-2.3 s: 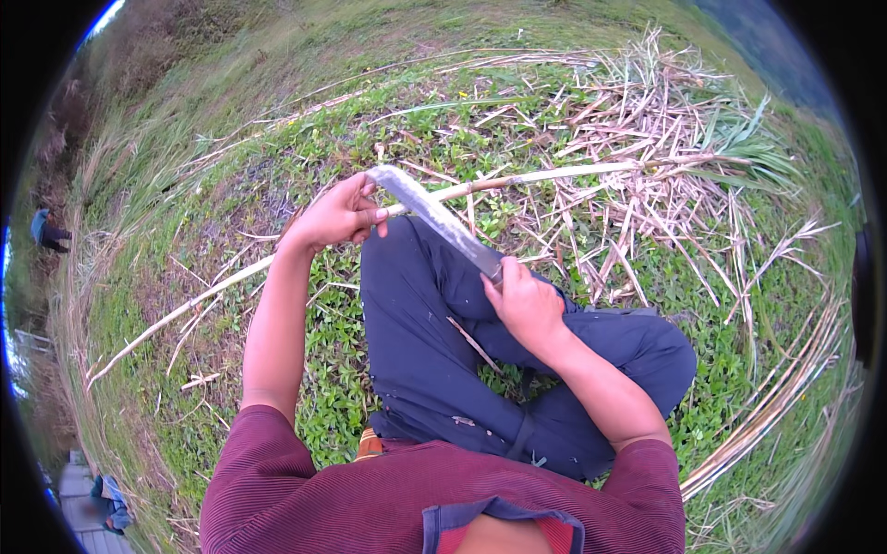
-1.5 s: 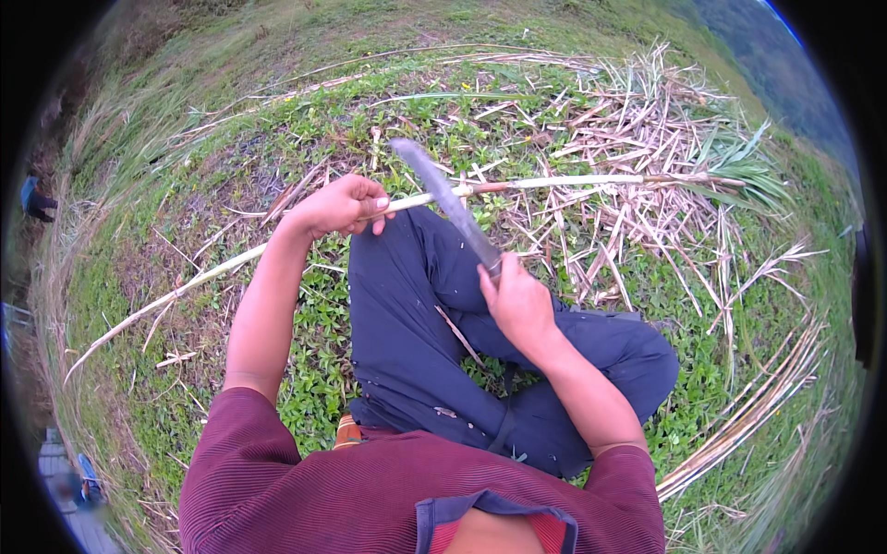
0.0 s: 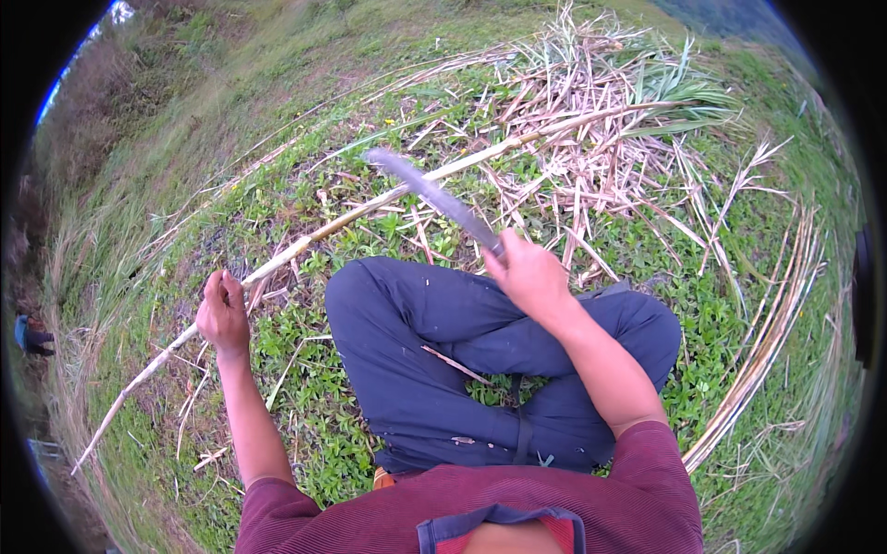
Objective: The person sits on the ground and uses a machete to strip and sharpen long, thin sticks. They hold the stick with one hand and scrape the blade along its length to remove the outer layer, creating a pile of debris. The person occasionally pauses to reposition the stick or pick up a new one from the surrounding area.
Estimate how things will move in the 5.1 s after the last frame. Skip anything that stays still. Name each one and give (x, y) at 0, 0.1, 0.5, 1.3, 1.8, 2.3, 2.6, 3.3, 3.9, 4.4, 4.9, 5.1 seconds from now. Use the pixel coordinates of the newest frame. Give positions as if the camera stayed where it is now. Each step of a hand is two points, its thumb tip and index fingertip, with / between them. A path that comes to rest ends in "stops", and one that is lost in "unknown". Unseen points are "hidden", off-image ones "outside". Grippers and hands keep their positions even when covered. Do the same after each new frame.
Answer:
machete: (446, 204) (435, 202) (531, 172) (497, 211) (520, 199) (561, 150) (513, 156) (576, 134) (585, 104) (568, 108) (583, 112) (430, 192)
long pale cane stalk: (326, 231) (325, 232) (348, 219) (404, 235) (407, 223) (379, 190) (378, 190) (393, 217) (393, 164) (358, 189) (365, 197) (384, 196)
left hand: (230, 274)/(221, 269) (232, 270)/(223, 265) (205, 286)/(200, 282) (394, 248)/(384, 228) (420, 228)/(412, 224) (392, 193)/(383, 195) (390, 193)/(380, 196) (387, 225)/(378, 224) (391, 178)/(380, 182) (340, 209)/(329, 210) (342, 214)/(339, 231) (373, 202)/(372, 232)
right hand: (487, 253)/(505, 247) (493, 244)/(509, 238) (541, 215)/(555, 222) (515, 244)/(531, 243) (543, 227)/(560, 231) (566, 187)/(578, 198) (544, 194)/(559, 199) (585, 175)/(595, 187) (583, 165)/(593, 177) (578, 167)/(587, 179) (583, 171)/(591, 184) (489, 239)/(514, 226)

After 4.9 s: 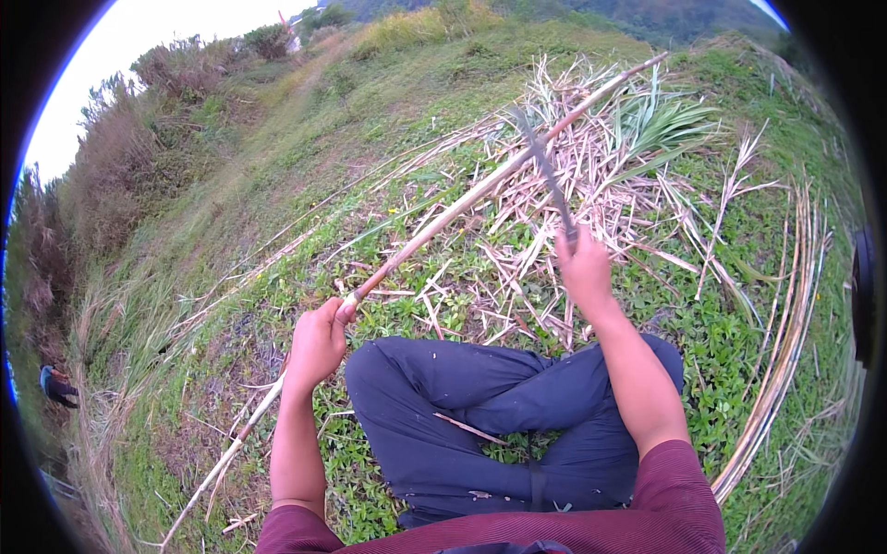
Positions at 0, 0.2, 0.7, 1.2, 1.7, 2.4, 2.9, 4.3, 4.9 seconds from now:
machete: (549, 176) (423, 276) (466, 232) (523, 193) (535, 190) (430, 298) (443, 276) (583, 180) (568, 194)
long pale cane stalk: (367, 287) (383, 284) (394, 311) (375, 327) (382, 337) (380, 331) (369, 342) (382, 312) (379, 354)
left hand: (349, 303)/(349, 317) (374, 291)/(377, 317) (388, 317)/(387, 345) (353, 339)/(363, 367) (353, 361)/(357, 382) (368, 350)/(362, 367) (350, 377)/(342, 376) (286, 420)/(275, 416) (282, 453)/(272, 462)
right hand: (559, 232)/(569, 242) (482, 312)/(502, 297) (521, 269)/(537, 265) (540, 241)/(555, 241) (548, 239)/(562, 246) (488, 319)/(503, 309) (500, 299)/(516, 289) (590, 224)/(598, 228) (582, 236)/(593, 240)

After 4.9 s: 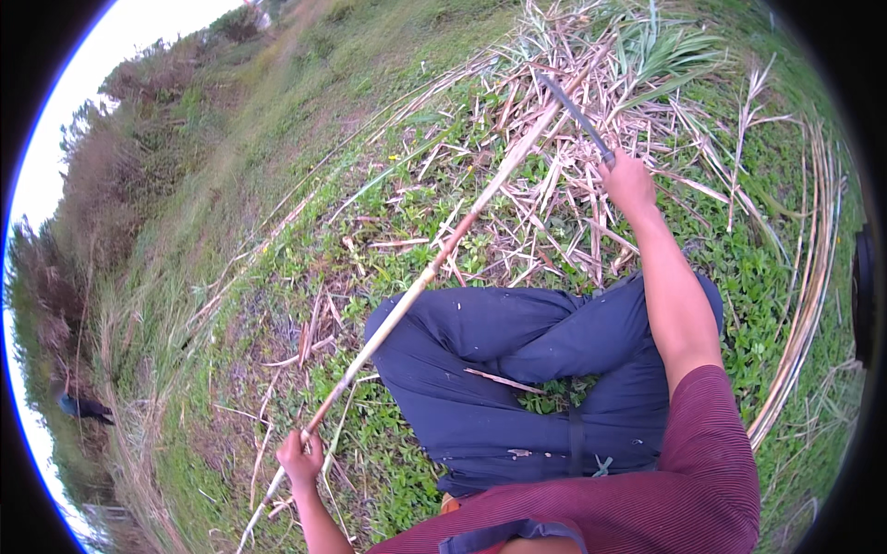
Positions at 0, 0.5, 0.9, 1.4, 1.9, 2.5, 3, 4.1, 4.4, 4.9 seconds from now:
machete: (581, 119) (483, 197) (465, 214) (500, 146) (498, 152) (433, 248) (451, 222) (448, 241) (479, 177) (546, 122)
long pale cane stalk: (399, 310) (393, 326) (412, 287) (405, 280) (404, 291) (387, 289) (390, 288) (392, 300) (389, 290) (400, 299)
left hand: (313, 431)/(305, 442) (368, 400)/(326, 381) (440, 273)/(423, 273) (401, 275)/(407, 298) (391, 290)/(403, 309) (362, 318)/(375, 334) (369, 326)/(375, 336) (372, 346)/(363, 338) (351, 341)/(355, 344) (368, 338)/(373, 353)
right hand: (601, 163)/(613, 166) (537, 234)/(545, 221) (522, 247)/(533, 232) (531, 204)/(544, 201) (535, 213)/(548, 208) (507, 260)/(517, 245) (525, 243)/(535, 230) (526, 237)/(538, 226) (537, 224)/(547, 216) (561, 187)/(575, 184)

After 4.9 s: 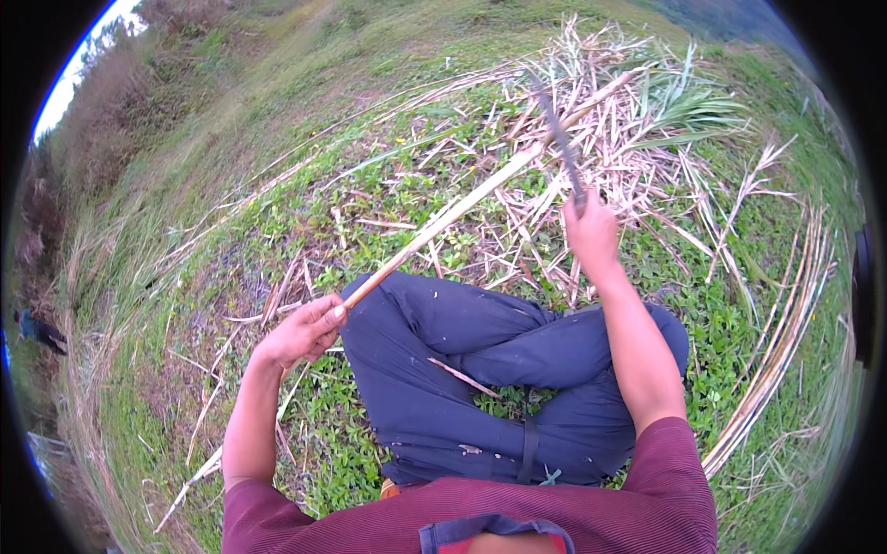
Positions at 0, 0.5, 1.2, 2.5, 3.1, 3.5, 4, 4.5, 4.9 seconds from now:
machete: (561, 141) (608, 135) (564, 130) (563, 152) (644, 134) (654, 136) (659, 140) (639, 134) (644, 181)
long pale cane stalk: (381, 274) (398, 285) (406, 246) (423, 259) (438, 284) (437, 276) (438, 274) (433, 267) (359, 276)
left hand: (341, 306)/(343, 322) (337, 347)/(335, 350) (305, 355)/(300, 372) (315, 347)/(303, 380) (328, 370)/(307, 394) (332, 383)/(304, 388) (335, 387)/(306, 395) (331, 388)/(310, 408) (335, 324)/(328, 332)
right hand: (559, 204)/(573, 205) (608, 184)/(619, 188) (597, 181)/(606, 179) (615, 186)/(623, 186) (637, 181)/(647, 189) (646, 181)/(653, 190) (648, 182)/(654, 191) (636, 182)/(643, 194) (650, 200)/(661, 205)

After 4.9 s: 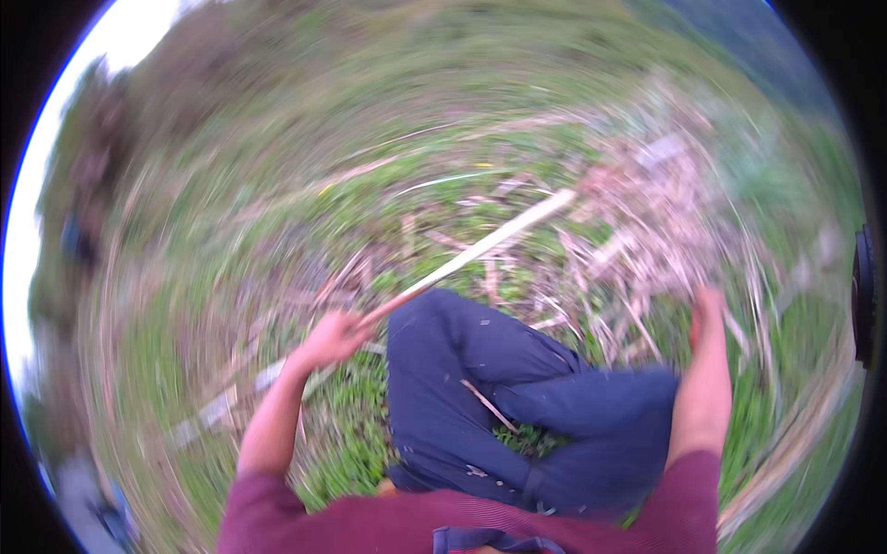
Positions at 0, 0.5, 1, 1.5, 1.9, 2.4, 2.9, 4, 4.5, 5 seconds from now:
machete: (689, 263) (688, 329) (683, 325) (671, 293) (653, 304) stops
long pale cane stalk: (409, 294) (342, 325) (312, 362) (316, 344) (459, 276) (554, 313) (551, 307) (387, 385) (398, 318) (450, 246)
left hand: (374, 332)/(365, 337) (457, 269)/(445, 251) (311, 378)/(303, 360) (307, 354)/(300, 352) (415, 307)/(403, 305) (347, 422)/(326, 401) (471, 355)/(447, 343) (173, 474)/(172, 471) (206, 458)/(203, 451) (498, 245)/(482, 194)
right hand: (690, 283)/(699, 289) (665, 301)/(673, 317) (665, 300)/(670, 318) (664, 309)/(675, 315) (563, 251)/(539, 254) (718, 190)/(705, 189) (673, 233)/(665, 238) (505, 331)/(481, 329) (656, 185)/(635, 184) (602, 320)/(616, 315)

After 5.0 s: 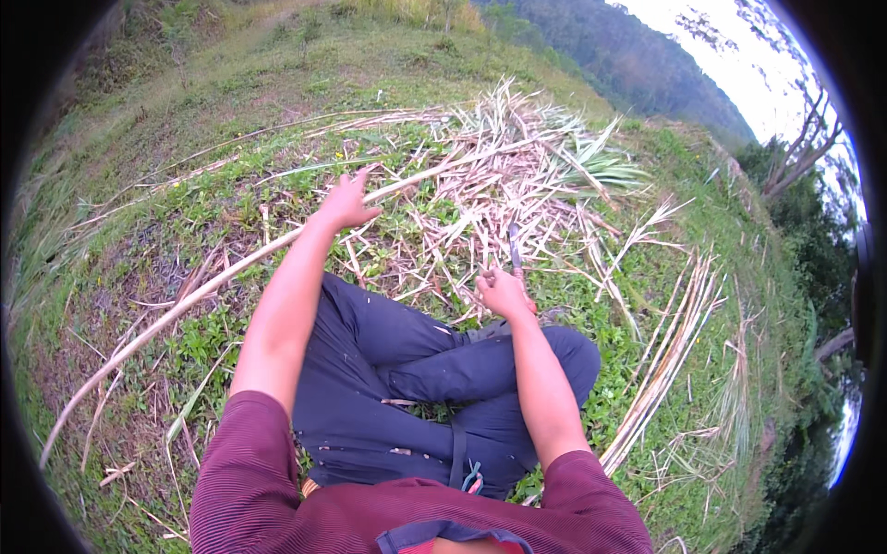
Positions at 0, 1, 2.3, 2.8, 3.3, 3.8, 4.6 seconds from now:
machete: (516, 258) (517, 262) (383, 239) (451, 208) (462, 192) (449, 191) (514, 195)
long pale cane stalk: (326, 222) (365, 185) (416, 186) (424, 196) (429, 190) (405, 203) (391, 229)
left hand: (373, 217)/(357, 171) (371, 195)/(358, 196) (353, 247)/(353, 251) (362, 252)/(373, 256) (364, 250)/(374, 255) (306, 283)/(318, 282) (217, 365)/(224, 356)
right hand: (475, 276)/(485, 272) (520, 297)/(534, 296) (432, 286)/(434, 260) (468, 261)/(479, 253) (481, 234)/(493, 230) (474, 236)/(484, 232) (513, 228)/(521, 232)

